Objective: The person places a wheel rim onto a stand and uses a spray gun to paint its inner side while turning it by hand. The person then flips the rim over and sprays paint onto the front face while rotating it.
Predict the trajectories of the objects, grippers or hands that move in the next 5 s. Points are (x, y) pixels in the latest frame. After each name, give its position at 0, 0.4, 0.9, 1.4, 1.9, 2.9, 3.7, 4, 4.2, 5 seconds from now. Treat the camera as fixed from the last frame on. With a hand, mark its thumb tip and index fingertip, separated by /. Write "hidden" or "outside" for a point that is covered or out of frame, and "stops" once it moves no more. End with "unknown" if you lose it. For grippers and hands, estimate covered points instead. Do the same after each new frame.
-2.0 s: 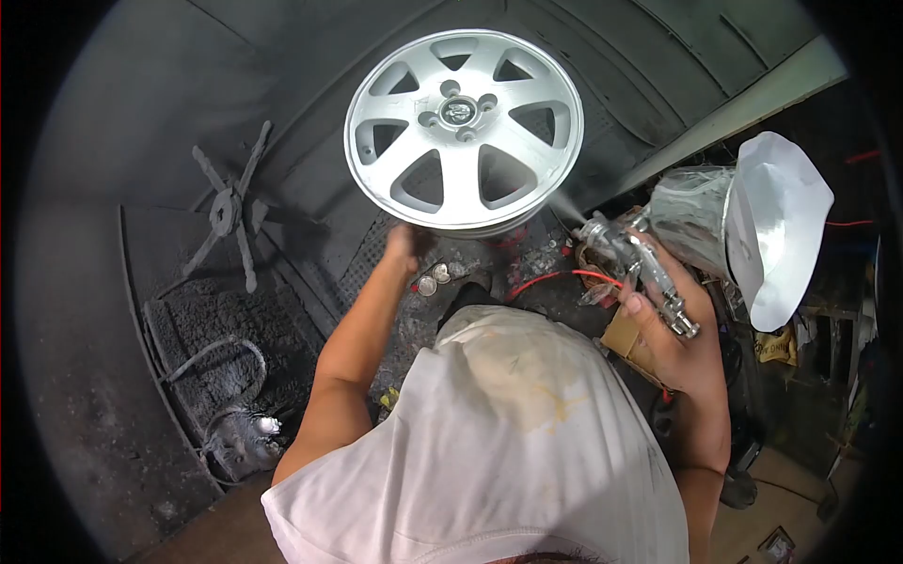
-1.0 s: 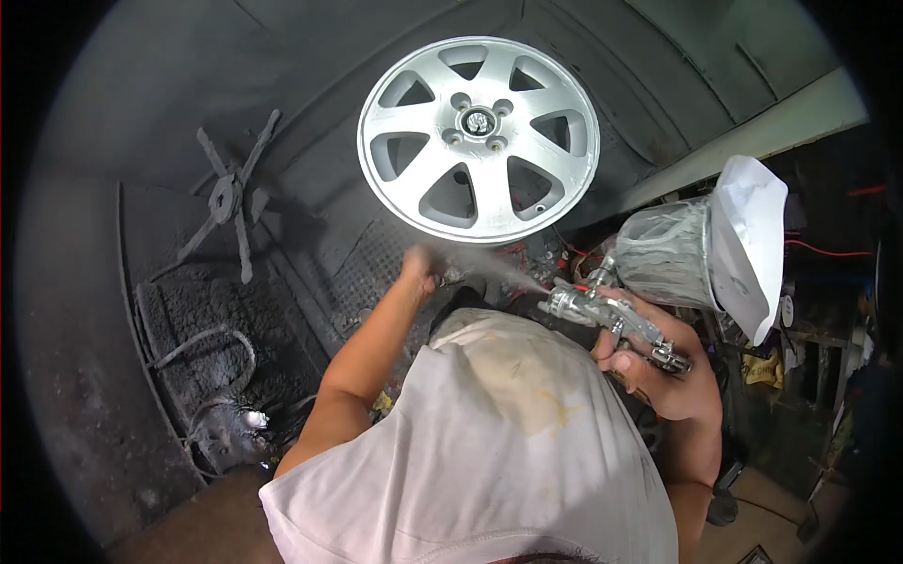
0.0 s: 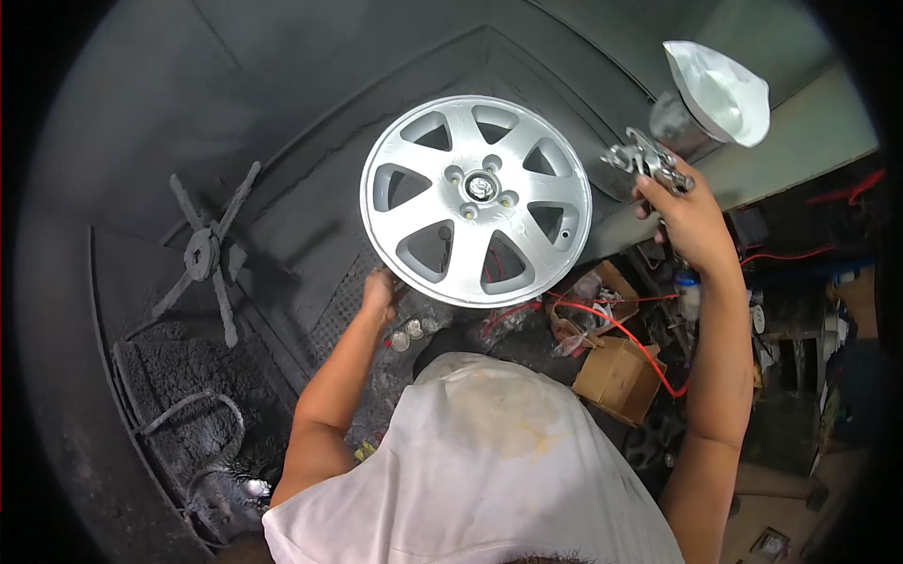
metal spray gun with paint cup: (653, 158) (599, 137) (612, 116) (660, 238) (574, 245) (634, 323) (687, 235) (646, 219) (639, 196) (622, 225)
left hand: (392, 271)/(396, 261) (445, 311)/(437, 300) (398, 273)/(408, 272) (535, 334)/(540, 328) (472, 315)/(474, 300) (462, 313)/(468, 305) (398, 277)/(402, 269) (440, 298)/(442, 289) (474, 318)/(479, 313) (471, 315)/(472, 302)
right hand: (637, 178)/(633, 151) (588, 168)/(579, 155) (595, 142)/(585, 124) (649, 269)/(638, 235) (563, 295)/(544, 238) (634, 364)/(614, 320) (681, 267)/(675, 212) (636, 263)/(617, 208) (632, 235)/(617, 183) (618, 267)/(599, 214)

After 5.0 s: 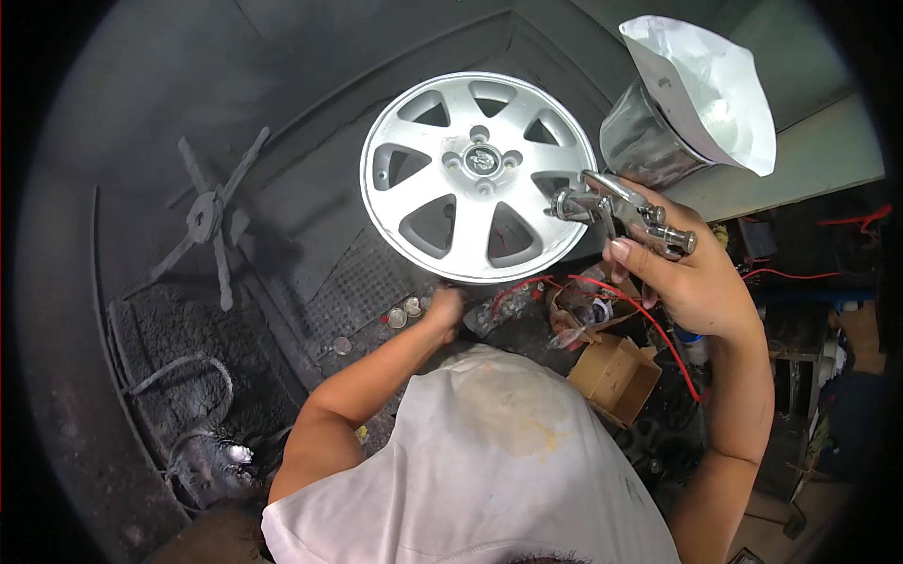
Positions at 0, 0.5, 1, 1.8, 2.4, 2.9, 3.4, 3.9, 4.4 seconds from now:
metal spray gun with paint cup: (624, 204) (609, 179) (672, 227) (704, 238) (705, 301) (721, 302) (694, 316) (700, 320) (693, 326)
left hand: (466, 294)/(468, 282) (458, 303)/(463, 302) (420, 266)/(426, 255) (455, 291)/(457, 284) (463, 286)/(467, 273) (400, 244)/(406, 241) (441, 283)/(456, 279) (381, 226)/(397, 222) (429, 268)/(448, 273)
right hand: (616, 247)/(601, 191) (598, 226)/(588, 174) (660, 262)/(652, 208) (684, 279)/(682, 227) (687, 327)/(691, 284) (705, 322)/(714, 285) (681, 339)/(684, 298) (688, 337)/(695, 299) (675, 347)/(682, 311)

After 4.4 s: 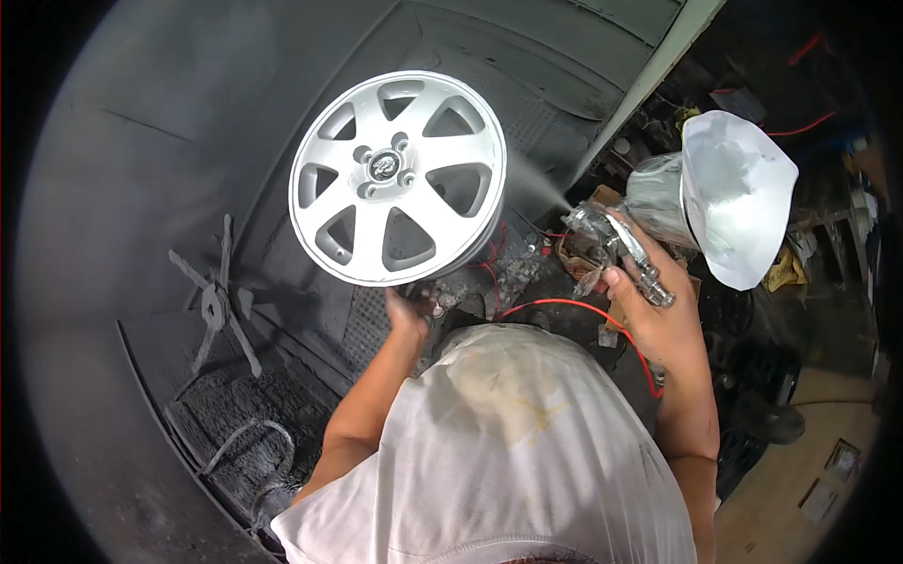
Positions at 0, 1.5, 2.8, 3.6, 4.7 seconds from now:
metal spray gun with paint cup: (626, 240) (543, 252) (510, 320) (406, 204) (405, 47)
left hand: (390, 277)/(412, 273) (357, 266)/(369, 258) (446, 286)/(455, 276) (418, 285)/(425, 274) (392, 285)/(398, 276)
right hand: (609, 274)/(608, 227) (537, 295)/(523, 237) (513, 362)/(489, 306) (407, 253)/(394, 201) (400, 79)/(399, 61)

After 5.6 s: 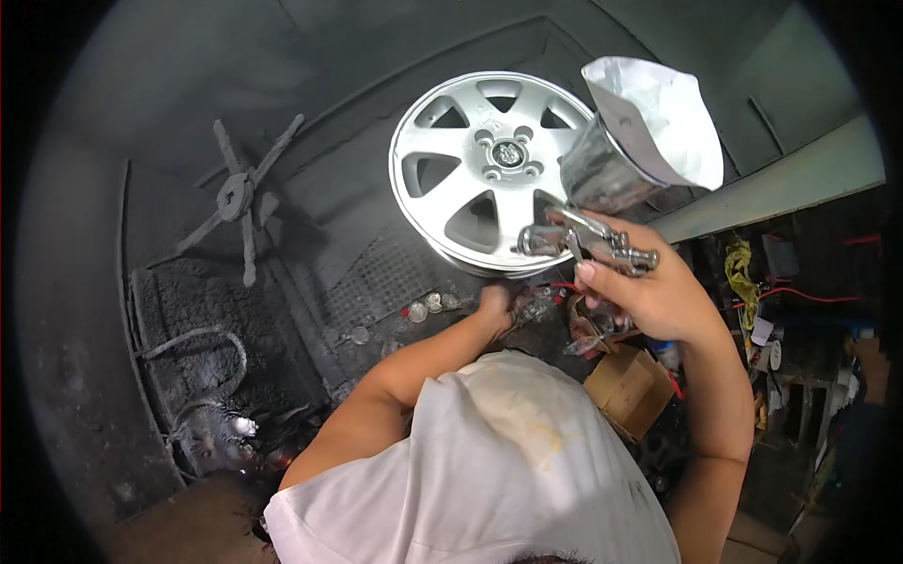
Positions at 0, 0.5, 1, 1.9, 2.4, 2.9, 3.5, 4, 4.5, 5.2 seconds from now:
metal spray gun with paint cup: (586, 230) (597, 130) (596, 159) (637, 175) (719, 190) (679, 270) (664, 314) (699, 355) (701, 265) (300, 454)
left hand: (520, 285)/(523, 277) (489, 278)/(495, 268) (458, 262)/(459, 253) (491, 287)/(497, 281) (483, 316)/(492, 304) (484, 304)/(491, 294) (480, 296)/(488, 288) (487, 379)/(485, 371) (450, 504)/(443, 502) (426, 550)/(429, 544)
right hand: (583, 271)/(567, 225) (591, 168)/(590, 126) (579, 203)/(569, 156) (623, 215)/(613, 166) (705, 217)/(708, 176) (677, 310)/(671, 254) (660, 353)/(651, 299) (695, 390)/(684, 338) (682, 298)/(685, 255) (314, 470)/(309, 452)

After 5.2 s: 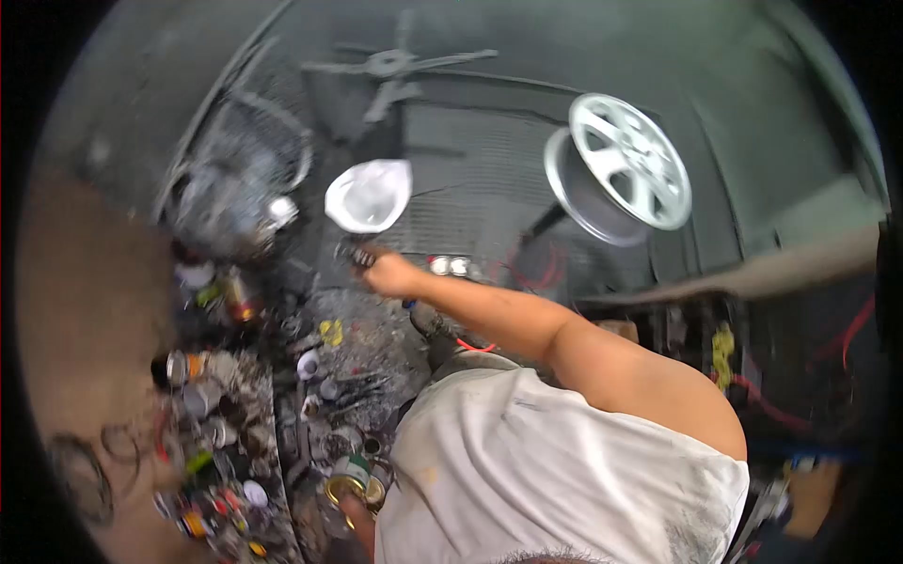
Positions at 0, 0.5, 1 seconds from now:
metal spray gun with paint cup: (361, 243) (233, 159) (202, 173)
left hand: (344, 482)/(350, 478) (427, 455)/(428, 454) (425, 444)/(424, 445)
right hand: (356, 273)/(358, 256) (197, 172)/(205, 184) (196, 214)/(209, 193)

